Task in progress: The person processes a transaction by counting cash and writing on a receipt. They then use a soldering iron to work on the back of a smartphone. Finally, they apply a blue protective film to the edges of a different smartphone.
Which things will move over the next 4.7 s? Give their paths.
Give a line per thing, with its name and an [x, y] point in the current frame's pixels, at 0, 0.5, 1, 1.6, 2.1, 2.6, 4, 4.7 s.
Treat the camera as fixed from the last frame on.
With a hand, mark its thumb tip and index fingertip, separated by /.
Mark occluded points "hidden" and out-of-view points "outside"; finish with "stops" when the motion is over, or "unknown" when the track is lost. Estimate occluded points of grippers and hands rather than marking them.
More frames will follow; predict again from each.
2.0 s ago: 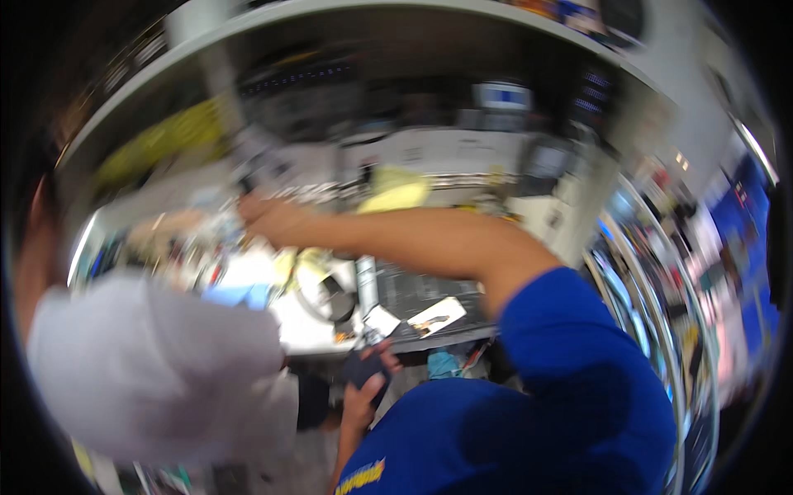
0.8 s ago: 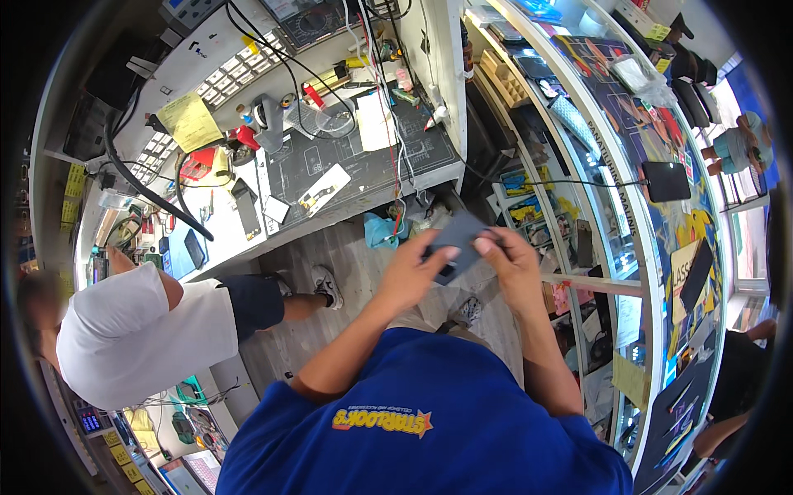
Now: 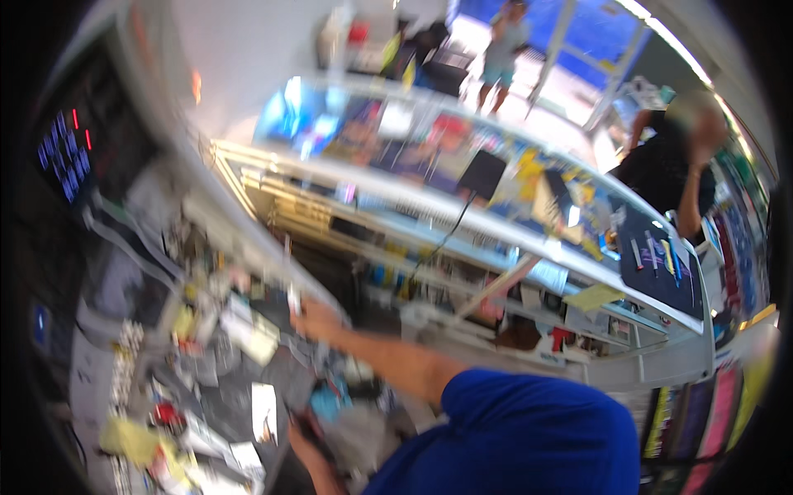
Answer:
gray phone back cover: [309, 427] [299, 447] [413, 414] [623, 323] [641, 283] [632, 265] [651, 228] [639, 251]
white and red glue tube: [295, 302] [320, 323] [467, 397] [691, 295] [712, 286] [703, 288] [685, 236] hidden
left hand: [284, 416]/[307, 412] [271, 418]/[294, 410] [429, 374]/[430, 366] [645, 280]/[637, 279] [659, 244]/[646, 249] [644, 242]/[634, 235] [702, 218]/[682, 207] [712, 249]/[707, 235]
right hand: [293, 315]/[299, 308] [331, 339]/[337, 329] [446, 408]/[437, 398] [657, 315]/[655, 297] [693, 302]/[694, 292] [699, 300]/[692, 289] [662, 236]/[657, 239] [732, 279]/[730, 257]

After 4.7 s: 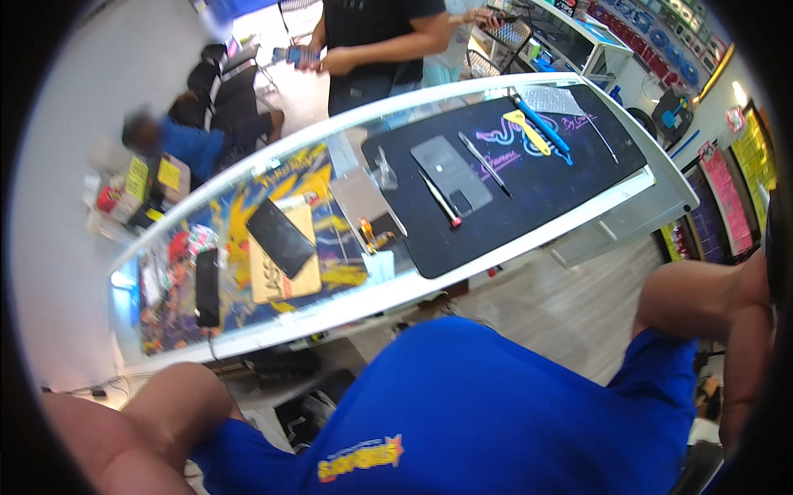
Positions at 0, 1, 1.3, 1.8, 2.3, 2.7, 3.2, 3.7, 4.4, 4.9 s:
white and red glue tube: hidden hidden [502, 173] [539, 150] [343, 179] [382, 84] [370, 438] [364, 452] [392, 430] [419, 416]
silver-backed phone display with orange flex cable: [367, 209] [367, 209] [367, 209] [371, 214] [369, 219] [397, 155] [371, 441] [357, 465] hidden hidden
left hand: [312, 430]/[318, 338] [300, 268]/[302, 207] [405, 218]/[403, 200] [368, 150]/[360, 154] [402, 258]/[366, 254] [355, 338]/[338, 324] [409, 451]/[409, 445] [435, 441]/[431, 442] [379, 455]/[376, 451] [348, 434]/[342, 429]
right hand: [591, 396]/[585, 277] [604, 145]/[605, 128] [505, 181]/[507, 167] [522, 158]/[524, 147] [376, 207]/[343, 169] [382, 89]/[382, 88] [360, 434]/[361, 427] [358, 458]/[359, 459] [397, 437]/[399, 432] [413, 428]/[418, 414]

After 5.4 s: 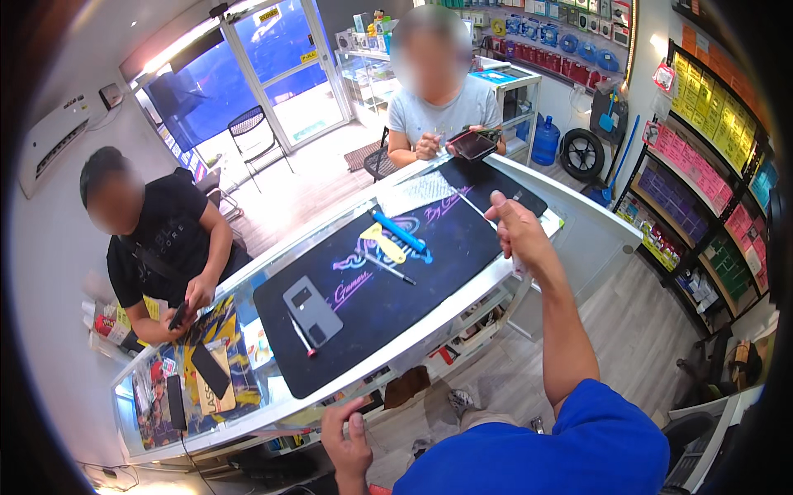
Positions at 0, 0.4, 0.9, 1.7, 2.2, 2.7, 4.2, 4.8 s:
white and red glue tube: [518, 264] [387, 308] [267, 338] [265, 352] stops
blue smartphone: [473, 145] [473, 145] [473, 145] [448, 159] [448, 219] [414, 267] [417, 272] [430, 270]
black phone case with white insert: hidden hidden hidden [456, 141] [455, 179] [396, 241] [386, 243] [417, 230]
pink rubber band: hidden hidden hidden hidden [442, 174] [393, 236] [388, 243] [407, 258]
left hand: [361, 414]/[361, 403] [354, 324]/[329, 304] [270, 342]/[259, 334] [444, 162]/[440, 139] [435, 235]/[440, 203] [378, 256]/[365, 228] [366, 252]/[362, 233] [385, 253]/[388, 246]
right hand: [480, 208]/[488, 227] [327, 295]/[326, 283] [405, 257]/[399, 258] [479, 155]/[468, 171] [455, 186]/[439, 191] [408, 248]/[397, 245] [406, 252]/[395, 244] [417, 248]/[420, 247]

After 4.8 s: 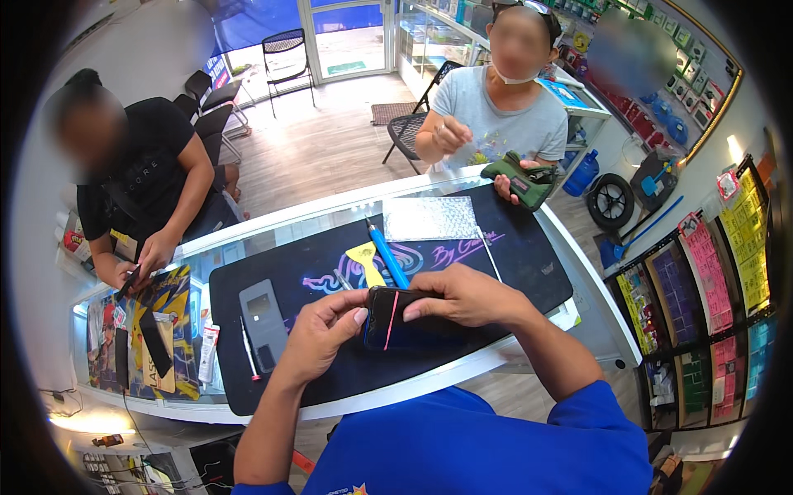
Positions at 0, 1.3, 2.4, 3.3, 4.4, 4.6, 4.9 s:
blue smartphone: [415, 319] [403, 311] [480, 276] [417, 292] [353, 364] [317, 373] [328, 332]
black phone case with white insert: [415, 317] [417, 304] [418, 298] [522, 193] stops
pink rubber band: [392, 319] [398, 322] [490, 255] [420, 268] [365, 301] [448, 223] [439, 279]
left hand: [366, 310]/[374, 291] [373, 326]/[382, 300] [381, 294]/[389, 302] [442, 326]/[426, 276] [372, 391]/[389, 370] [334, 396]/[366, 372] [334, 329]/[341, 309]
right hand: [408, 315]/[413, 301] [412, 322]/[425, 295] [509, 272]/[473, 220] [439, 256]/[433, 220] [383, 281]/[383, 281] [445, 232]/[446, 236] [457, 275]/[457, 266]

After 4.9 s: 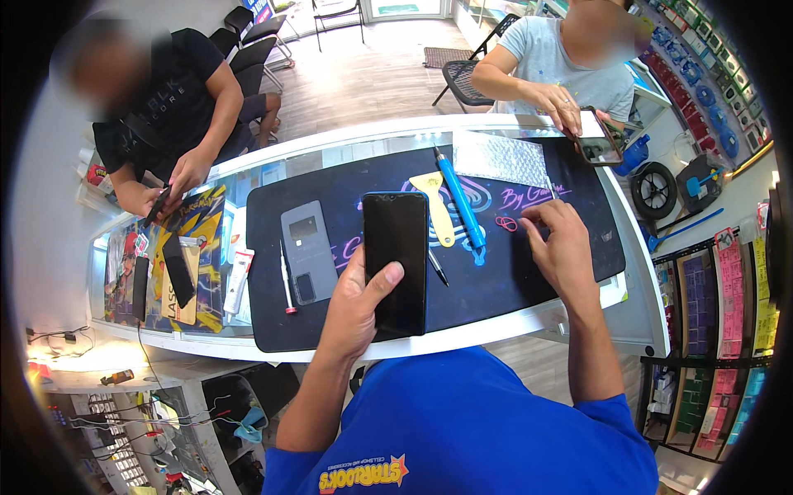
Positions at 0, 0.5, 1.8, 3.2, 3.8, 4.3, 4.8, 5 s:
blue smartphone: [395, 262] [395, 203] [380, 254] [369, 255] stops
left hand: [394, 262]/[399, 240] [353, 219]/[374, 171] [392, 293]/[336, 251] [362, 268]/[324, 241] [352, 273]/[323, 248] [346, 272]/[309, 246] [359, 273]/[321, 250] [357, 273]/[320, 253]
right hand: [524, 223]/[524, 214] [410, 249]/[394, 193] [412, 304]/[395, 243] [399, 298]/[382, 247] [396, 301]/[379, 248] [397, 299]/[380, 248] [404, 301]/[384, 250] [405, 302]/[384, 250]

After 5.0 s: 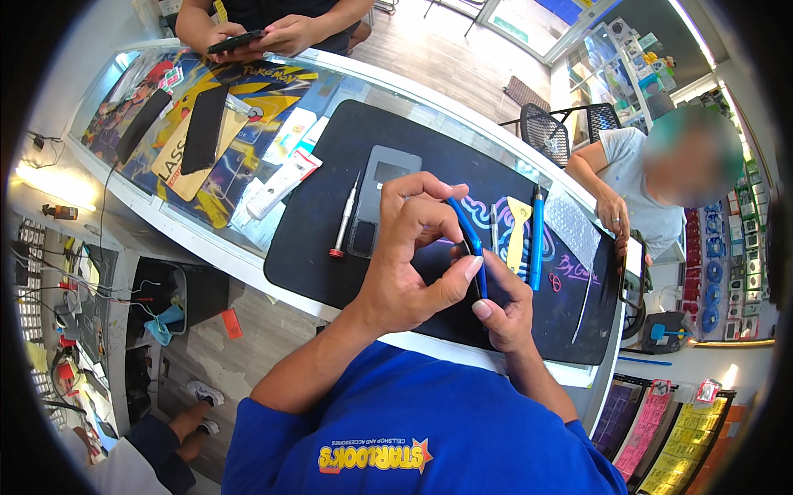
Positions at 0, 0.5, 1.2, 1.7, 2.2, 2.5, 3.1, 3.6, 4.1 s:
blue smartphone: [472, 247] [484, 237] [519, 242] [520, 247] [507, 248] [518, 254] [509, 244] [511, 249] [530, 258]
left hand: [471, 267]/[455, 227] [496, 274]/[463, 190] [538, 271]/[513, 178] [528, 289]/[510, 178] [509, 310]/[494, 193] [512, 312]/[501, 195] [508, 308]/[504, 189] [514, 315]/[502, 185] [526, 316]/[535, 197]
right hand: [470, 309]/[469, 249] [475, 306]/[484, 242] [492, 300]/[497, 229] [488, 314]/[503, 229] [482, 323]/[501, 236] [488, 324]/[509, 237] [482, 318]/[509, 234] [484, 321]/[512, 235] [510, 320]/[522, 243]

